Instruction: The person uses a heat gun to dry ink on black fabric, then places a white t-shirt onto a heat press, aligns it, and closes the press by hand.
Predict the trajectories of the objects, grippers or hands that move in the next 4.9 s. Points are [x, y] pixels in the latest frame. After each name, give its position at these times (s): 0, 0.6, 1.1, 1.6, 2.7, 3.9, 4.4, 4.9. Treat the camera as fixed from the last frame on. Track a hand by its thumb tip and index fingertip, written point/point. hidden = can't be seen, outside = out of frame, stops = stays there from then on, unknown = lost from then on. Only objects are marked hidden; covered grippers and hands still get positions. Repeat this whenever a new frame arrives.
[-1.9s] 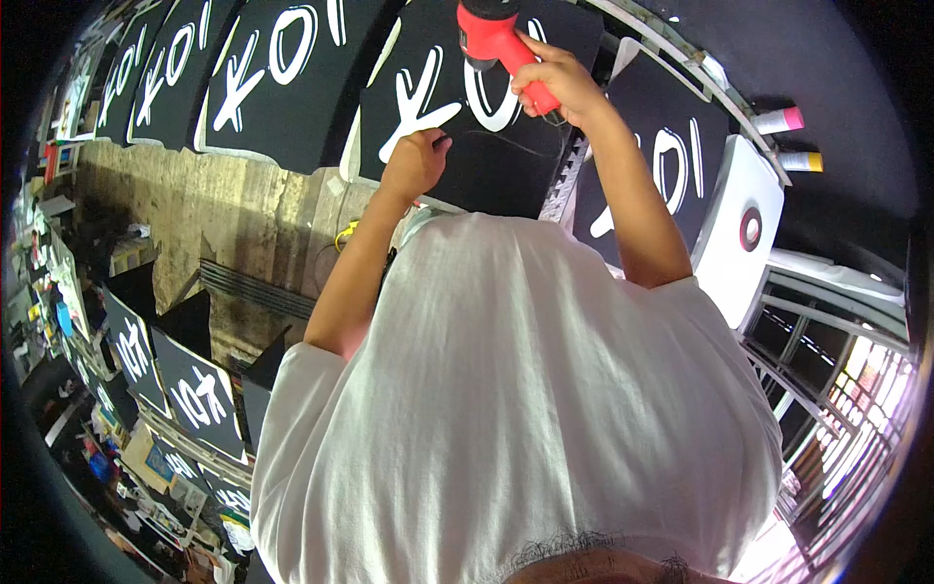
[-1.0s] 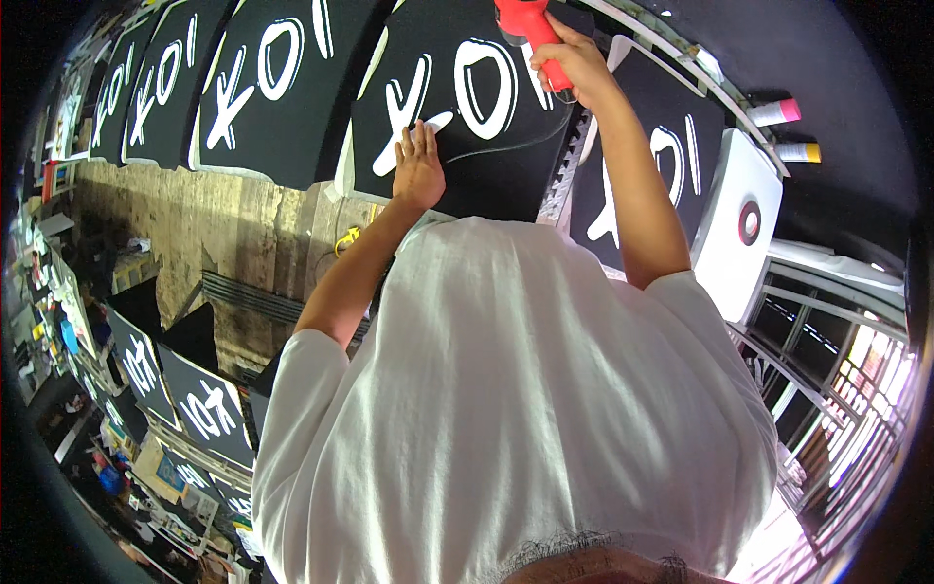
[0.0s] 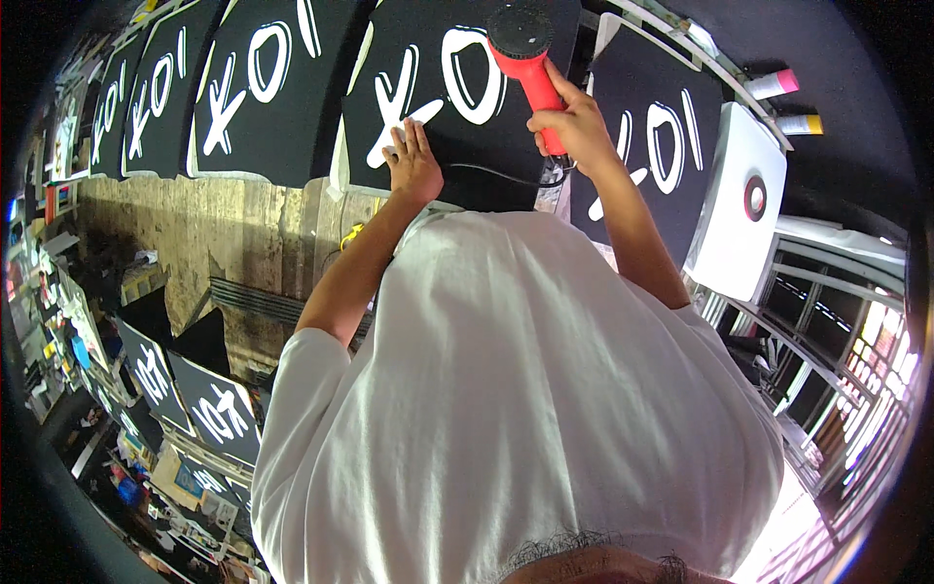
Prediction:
red corded heat gun: [528, 64] [532, 85] outside outside [576, 50] [586, 57] [565, 25] outside
left hand: [426, 154]/[414, 120] [417, 169]/[398, 127] [455, 143]/[446, 109] [464, 150]/[431, 108] [443, 158]/[399, 126] unknown
right hand: [535, 117]/[539, 60] [542, 143]/[543, 89] [573, 12]/outside outside [587, 92]/[585, 45] [590, 97]/[590, 55] [575, 55]/[573, 16] [556, 22]/outside

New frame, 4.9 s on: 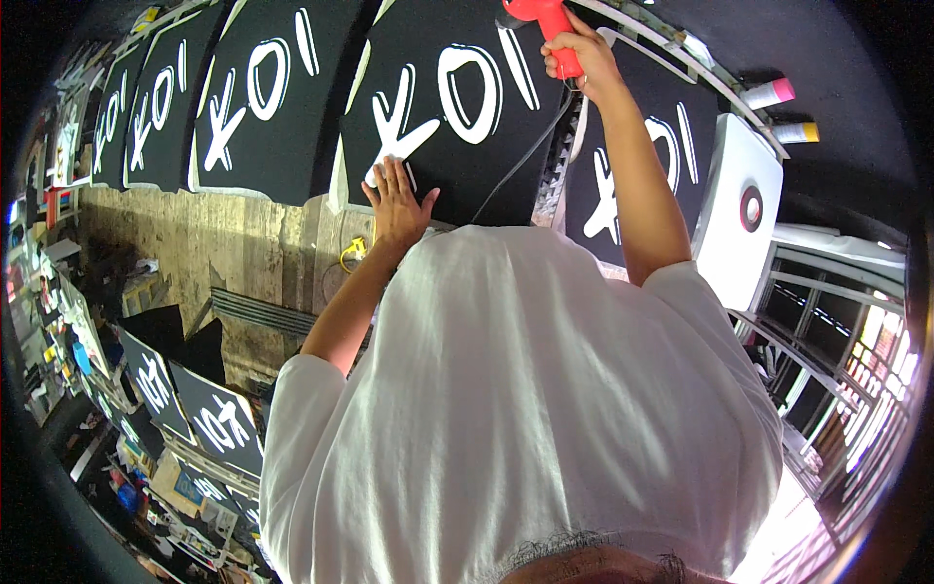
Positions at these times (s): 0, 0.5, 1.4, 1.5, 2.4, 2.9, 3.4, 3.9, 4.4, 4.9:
red corded heat gun: [546, 18] [552, 39] [396, 146] [379, 152] [475, 95] [565, 66] [564, 37] [552, 24] [544, 13] [554, 34]
right hand: [550, 42]/[550, 0] [563, 65]/[558, 26] [440, 186]/[408, 131] [429, 193]/[390, 142] [508, 144]/[488, 80] [578, 105]/[576, 58] [561, 45]/outside [554, 29]/outside [549, 36]/outside [565, 72]/[561, 28]

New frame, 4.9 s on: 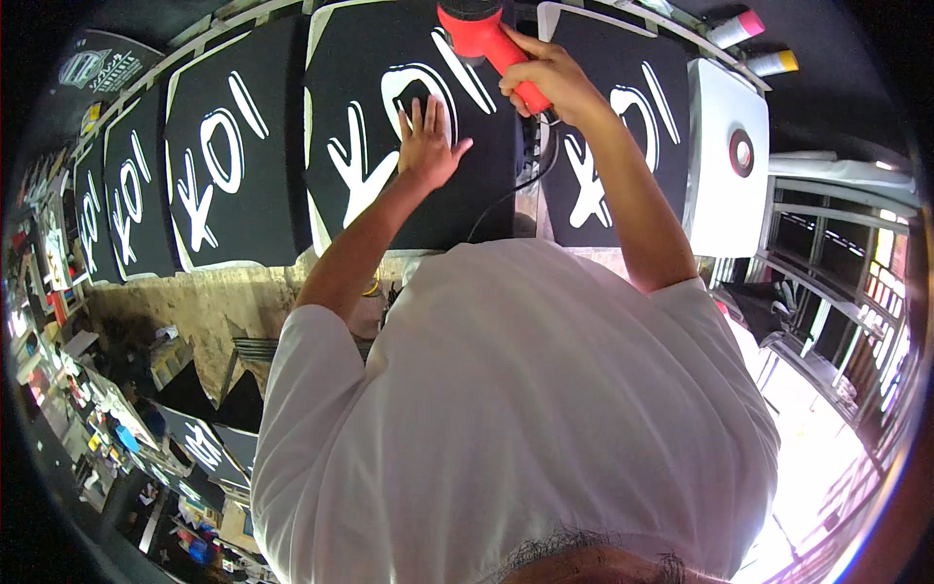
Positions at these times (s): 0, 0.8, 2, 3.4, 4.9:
red corded heat gun: [485, 38] [565, 107] [642, 116] [622, 98] [595, 132]
left hand: [469, 137]/[439, 95] [564, 219]/[565, 212] [643, 150]/[618, 115] [619, 119]/[600, 103] [597, 161]/[572, 150]
right hand: [506, 79]/[492, 27] [587, 164]/[566, 101] [680, 259]/[671, 245] [671, 229]/[667, 213] [658, 237]/[652, 224]

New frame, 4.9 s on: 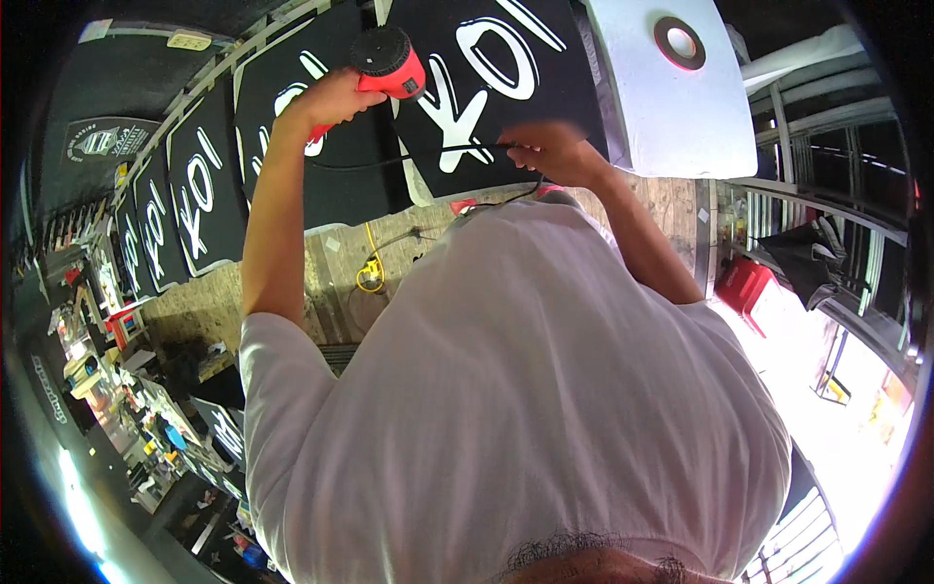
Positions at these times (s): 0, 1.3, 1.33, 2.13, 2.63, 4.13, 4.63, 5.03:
red corded heat gun: [381, 73] [393, 161] [390, 159] [416, 145] [447, 134] [464, 61] [439, 102] [460, 120]
left hand: [387, 97]/[374, 98] [396, 188]/[390, 174] [396, 187]/[391, 169] [421, 172]/[418, 151] [450, 165]/[450, 147] [470, 85]/[464, 69] [440, 132]/[432, 118] [463, 152]/[455, 137]
right hand: [511, 148]/[503, 137] [508, 180]/[498, 170] [508, 181]/[498, 171] [519, 185]/[510, 177] [538, 181]/[527, 172] stops

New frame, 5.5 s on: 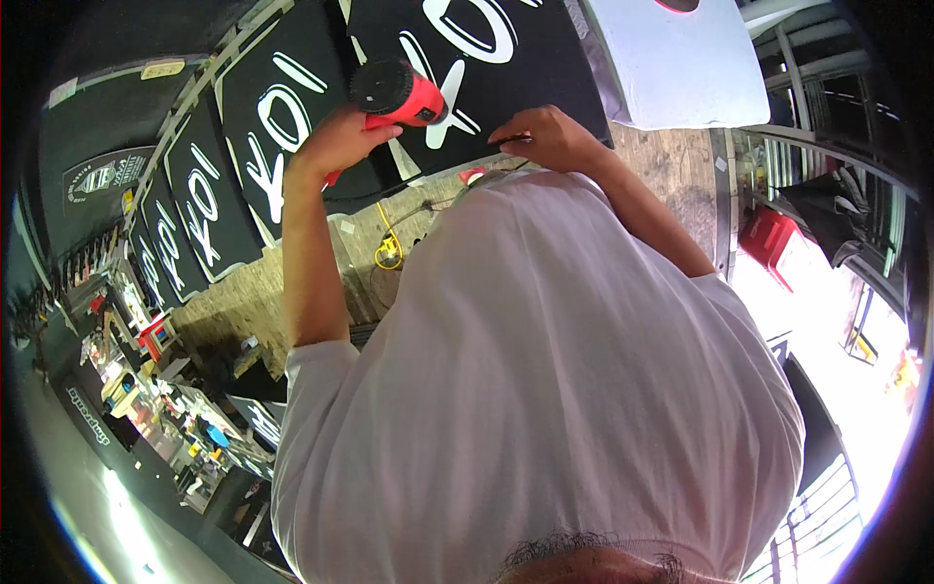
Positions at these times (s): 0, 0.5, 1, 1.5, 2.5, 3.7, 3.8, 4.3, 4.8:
red corded heat gun: [390, 101] [362, 135] [365, 84] [339, 76] [354, 35] [418, 15] [431, 11] outside outside
left hand: [402, 128]/[400, 109] [376, 158]/[371, 144] [375, 108]/[366, 98] [345, 97]/[339, 91] [365, 52]/[356, 54] [426, 39]/[418, 34] [431, 36]/[425, 31] [417, 19]/[412, 12] [397, 3]/[384, 4]
right hand: [507, 144]/[495, 136] [494, 153]/[482, 144] [498, 144]/[487, 136] [493, 144]/[480, 136] [497, 133]/[483, 124] [534, 125]/[517, 114] [532, 122]/[514, 111] [519, 120]/[503, 109] [522, 110]/[507, 102]

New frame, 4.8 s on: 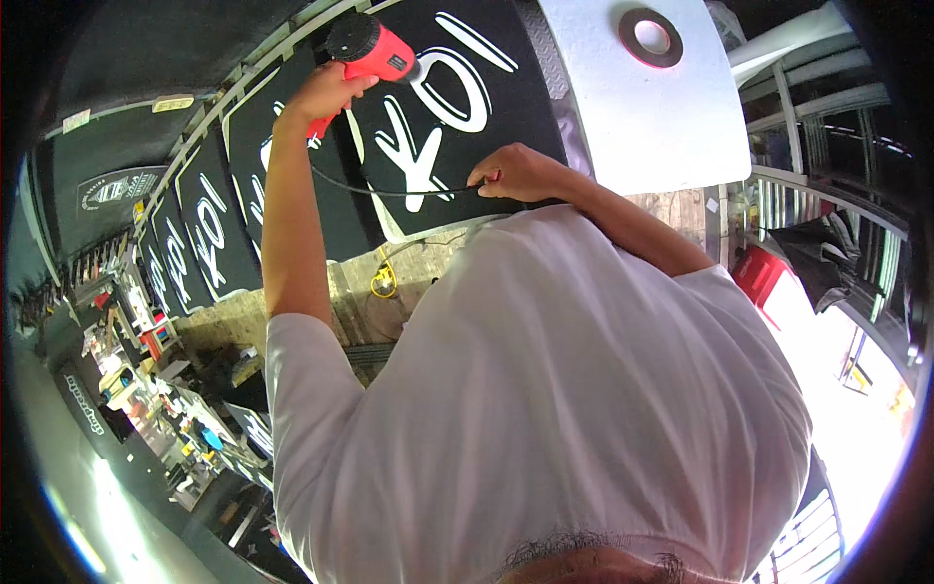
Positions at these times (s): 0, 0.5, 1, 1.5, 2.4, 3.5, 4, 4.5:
red corded heat gun: [366, 57] [353, 43] [376, 33] [410, 24] [454, 64] [419, 105] [391, 102] [381, 91]
left hand: [375, 80]/[366, 76] [363, 62]/[356, 58] [383, 53]/[377, 49] [414, 46]/[408, 41] [454, 91]/[447, 79] [423, 132]/[417, 114] [398, 127]/[389, 120] [388, 114]/[379, 103]
right hand: [484, 190]/[473, 179] [492, 181]/[479, 169] [491, 176]/[480, 164] [500, 169]/[489, 158] [514, 180]/[502, 170] [515, 190]/[502, 182] [509, 190]/[497, 182] [504, 188]/[492, 179]

